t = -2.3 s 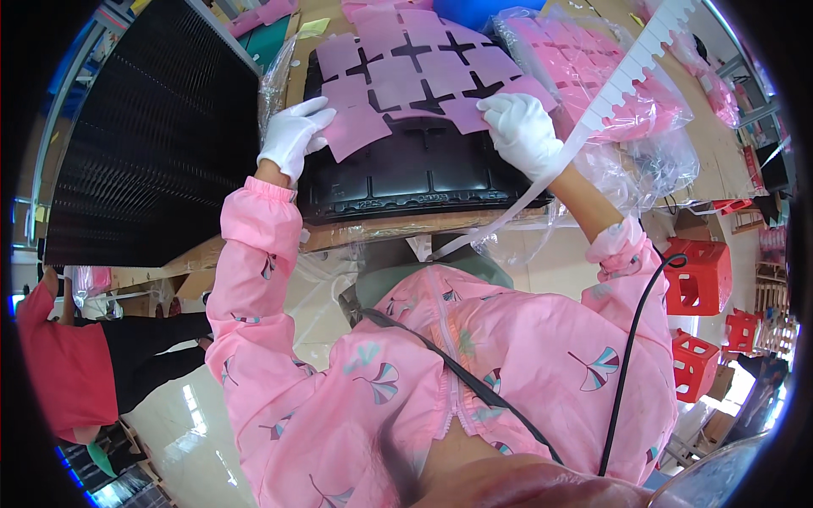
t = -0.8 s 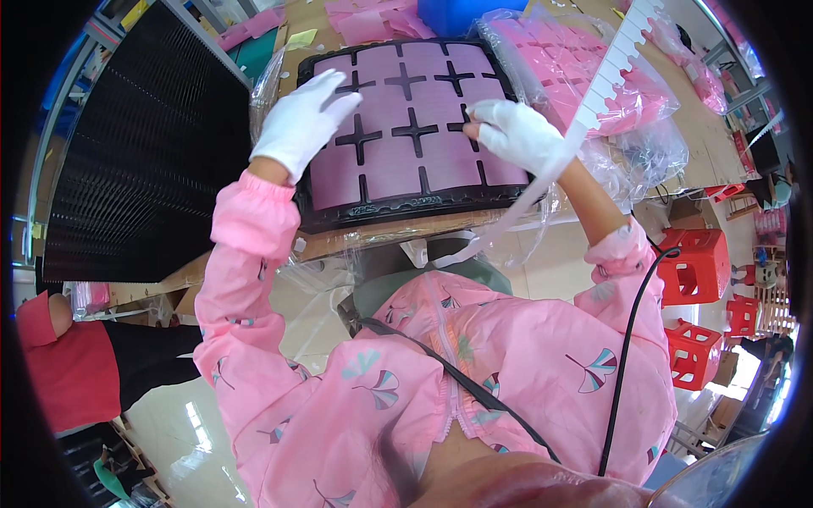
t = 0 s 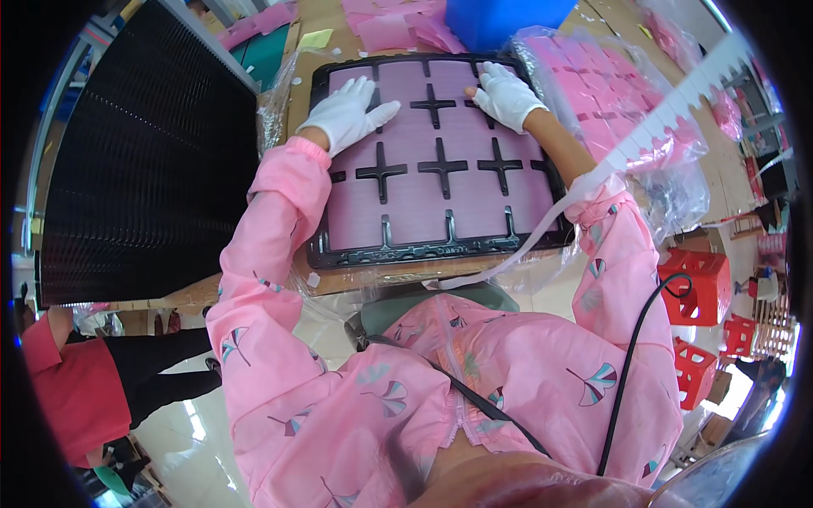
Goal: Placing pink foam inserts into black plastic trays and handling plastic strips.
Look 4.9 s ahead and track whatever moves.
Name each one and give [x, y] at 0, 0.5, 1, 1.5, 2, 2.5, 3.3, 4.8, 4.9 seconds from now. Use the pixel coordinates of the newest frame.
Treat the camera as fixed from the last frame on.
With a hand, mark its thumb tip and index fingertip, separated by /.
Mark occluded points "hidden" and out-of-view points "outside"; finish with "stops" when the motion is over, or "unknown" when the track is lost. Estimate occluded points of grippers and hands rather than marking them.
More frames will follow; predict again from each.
left hand: [391, 109]/[366, 82] [391, 121]/[354, 87] [400, 101]/[361, 70] [384, 115]/[341, 79] [401, 94]/[353, 64] [380, 249]/[358, 183] [373, 301]/[356, 223] [381, 107]/[348, 75] [384, 105]/[347, 76]
right hand: [469, 90]/[483, 75] [480, 104]/[496, 85] [468, 93]/[485, 75] [479, 102]/[503, 89] [481, 83]/[507, 88] [518, 224]/[525, 192] [549, 251]/[534, 212] [486, 99]/[496, 82] [483, 103]/[493, 82]

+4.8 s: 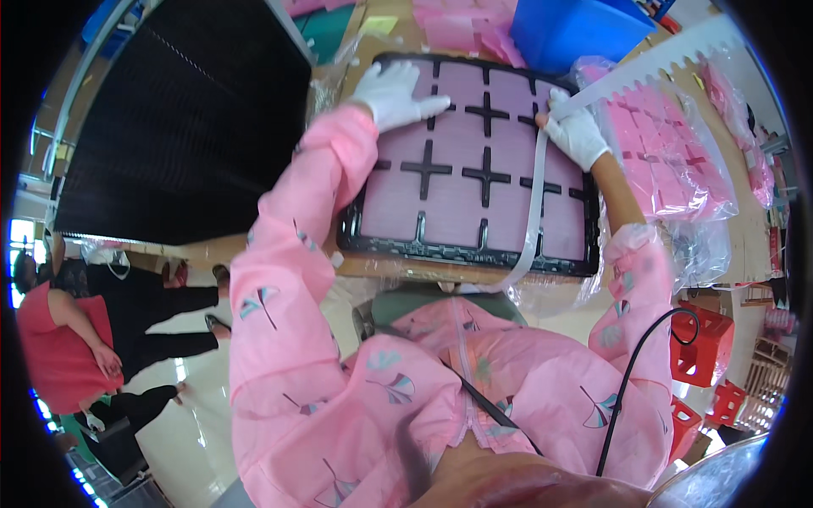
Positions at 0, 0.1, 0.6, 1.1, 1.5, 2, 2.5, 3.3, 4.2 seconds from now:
pink foam insert with cross cutouts: [484, 152] [484, 152] [484, 152] [484, 152] [484, 152] [484, 152] [484, 152] [484, 152] [524, 108]
black plastic tray: [484, 157] [484, 157] [484, 157] [484, 157] [484, 157] [484, 157] [484, 157] [484, 157] [519, 125]
long white strip of adhesive tabs: [600, 90] [600, 90] [600, 90] [600, 90] [600, 90] [600, 90] [598, 115] [677, 217] [684, 162]
left hand: [439, 104]/[410, 66] [442, 103]/[409, 66] [417, 134]/[401, 87] [410, 269]/[389, 204] [407, 268]/[389, 197] [410, 275]/[387, 207] [484, 285]/[481, 218] [506, 277]/[513, 232] [500, 144]/[529, 130]
right hand: [539, 118]/[551, 103] [535, 120]/[549, 102] [569, 145]/[565, 114] [550, 297]/[569, 240] [540, 282]/[556, 230] [542, 295]/[558, 236] [550, 171]/[562, 130] [666, 279]/[641, 271] [645, 273]/[629, 249]

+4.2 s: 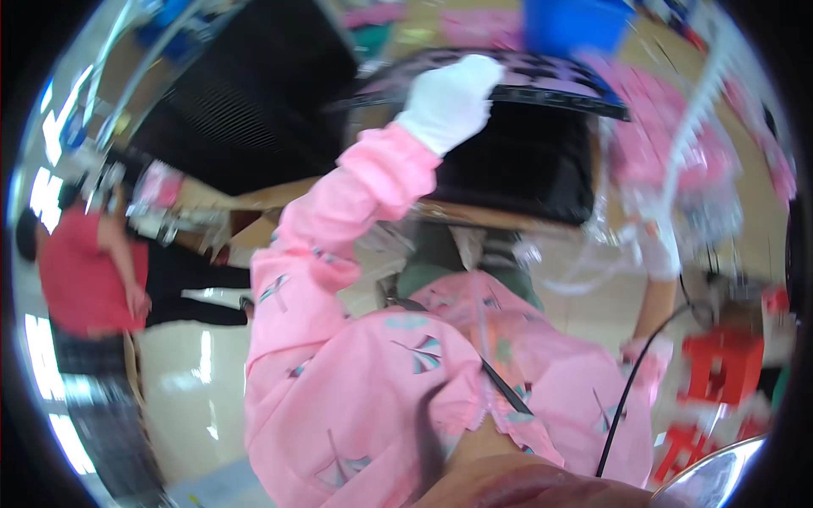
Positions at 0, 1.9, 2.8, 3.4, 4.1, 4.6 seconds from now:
long white strip of adhesive tabs: [683, 133] [604, 99] [565, 133] [523, 161] [526, 154] [513, 167]
small white adhesive tab: hidden hidden hidden hidden [534, 166] [572, 197]
left hand: [481, 91]/[496, 74] [369, 40]/[361, 9] [596, 81]/[595, 85] [539, 135]/[533, 140] [543, 142]/[535, 148] [528, 123]/[528, 129]
right hand: [649, 224]/[633, 208] [556, 175]/[533, 187] [494, 209]/[480, 221] [544, 183]/[553, 158] [536, 165]/[544, 156] [583, 186]/[576, 188]

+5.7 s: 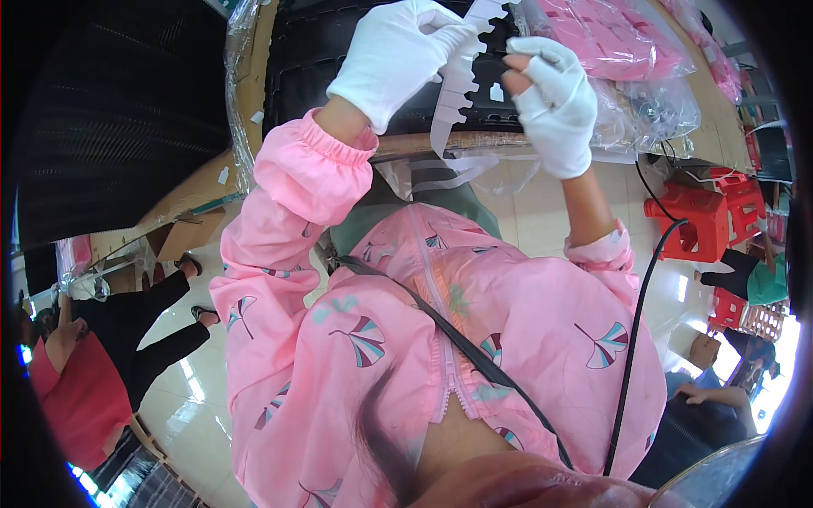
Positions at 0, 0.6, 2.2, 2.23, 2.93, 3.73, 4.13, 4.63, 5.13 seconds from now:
long white strip of adhesive tabs: [460, 66] [461, 64] [541, 43] [552, 46] [481, 33] outside [510, 3] [485, 10] [456, 2]
small white adhesive tab: hidden [461, 80] [301, 114] stops
small white adhesive tab: hidden hidden hidden hidden [473, 68] [445, 65] outside outside outside
left hand: [469, 31]/[464, 36] [461, 34]/[464, 36] [504, 86]/[506, 87] [505, 82]/[506, 83] [479, 16]/[478, 13] [460, 5]/[455, 8] [470, 32]/[479, 38] [445, 35]/[463, 38] [418, 25]/[438, 25]
right hand: [504, 78]/[505, 58] [469, 84]/[476, 78] [316, 74]/[309, 73] [324, 66]/[314, 63] [477, 77]/[484, 49] [462, 78]/[460, 71] outside outside outside

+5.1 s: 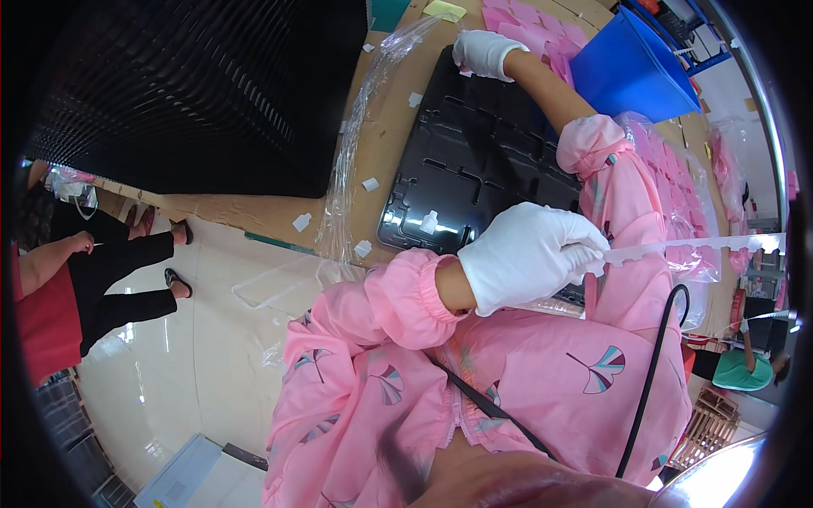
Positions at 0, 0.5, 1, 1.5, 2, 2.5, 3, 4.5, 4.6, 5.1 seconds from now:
long white strip of adhesive tabs: [630, 253] [643, 250] [621, 214] [621, 238] [616, 227] [614, 213] [640, 205] [657, 263] [656, 252] [651, 268]
small white adhesive tab: hidden hidden hidden hidden [611, 279] [610, 272] [648, 200] [596, 145] stops
left hand: [597, 252]/[603, 251] [606, 255]/[607, 253] [625, 217]/[625, 211] [635, 216]/[628, 220] [619, 200]/[617, 205] [613, 191]/[604, 191] [629, 213]/[623, 211] [582, 291]/[582, 293] [581, 291]/[582, 292] [588, 290]/[585, 292]
right hand: [464, 69]/[464, 64] [481, 53]/[483, 36] [619, 264]/[637, 253] [589, 271]/[607, 273] [588, 256]/[602, 263] [591, 251]/[599, 262] [637, 190]/[639, 181] [595, 141]/[594, 140] [595, 142]/[592, 135] [603, 137]/[599, 129]

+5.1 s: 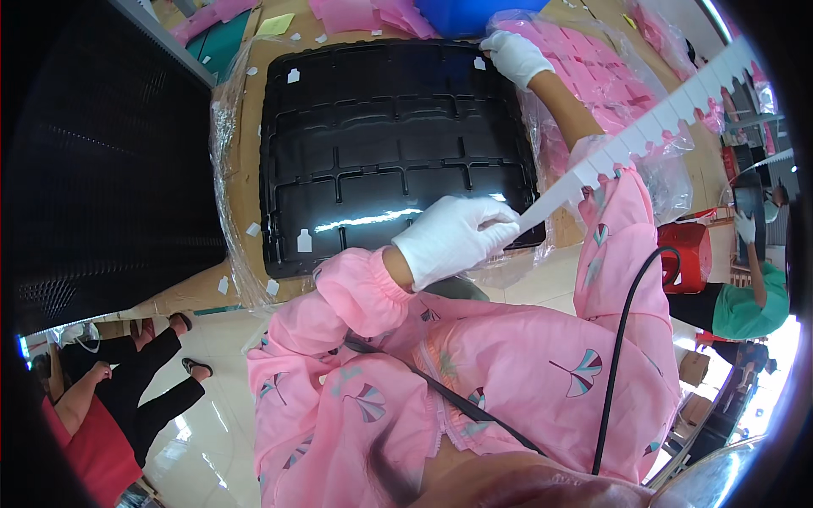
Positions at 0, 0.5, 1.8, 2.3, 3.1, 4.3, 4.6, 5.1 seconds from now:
long white strip of adhesive tabs: [587, 173] [572, 153] [579, 170] [579, 170] [579, 170] [452, 46] [459, 59] [458, 56]
left hand: [514, 232]/[516, 234] [504, 210]/[507, 211] [489, 203]/[493, 195] [479, 203]/[485, 195] [384, 137]/[399, 120] [363, 200]/[388, 179] stops
right hand: [489, 53]/[483, 47] [487, 58]/[486, 54] [486, 61]/[487, 60] [480, 61]/[485, 58] [408, 148]/[394, 142] [315, 59]/[315, 55] [313, 53]/[312, 51] [309, 61]/[313, 57]

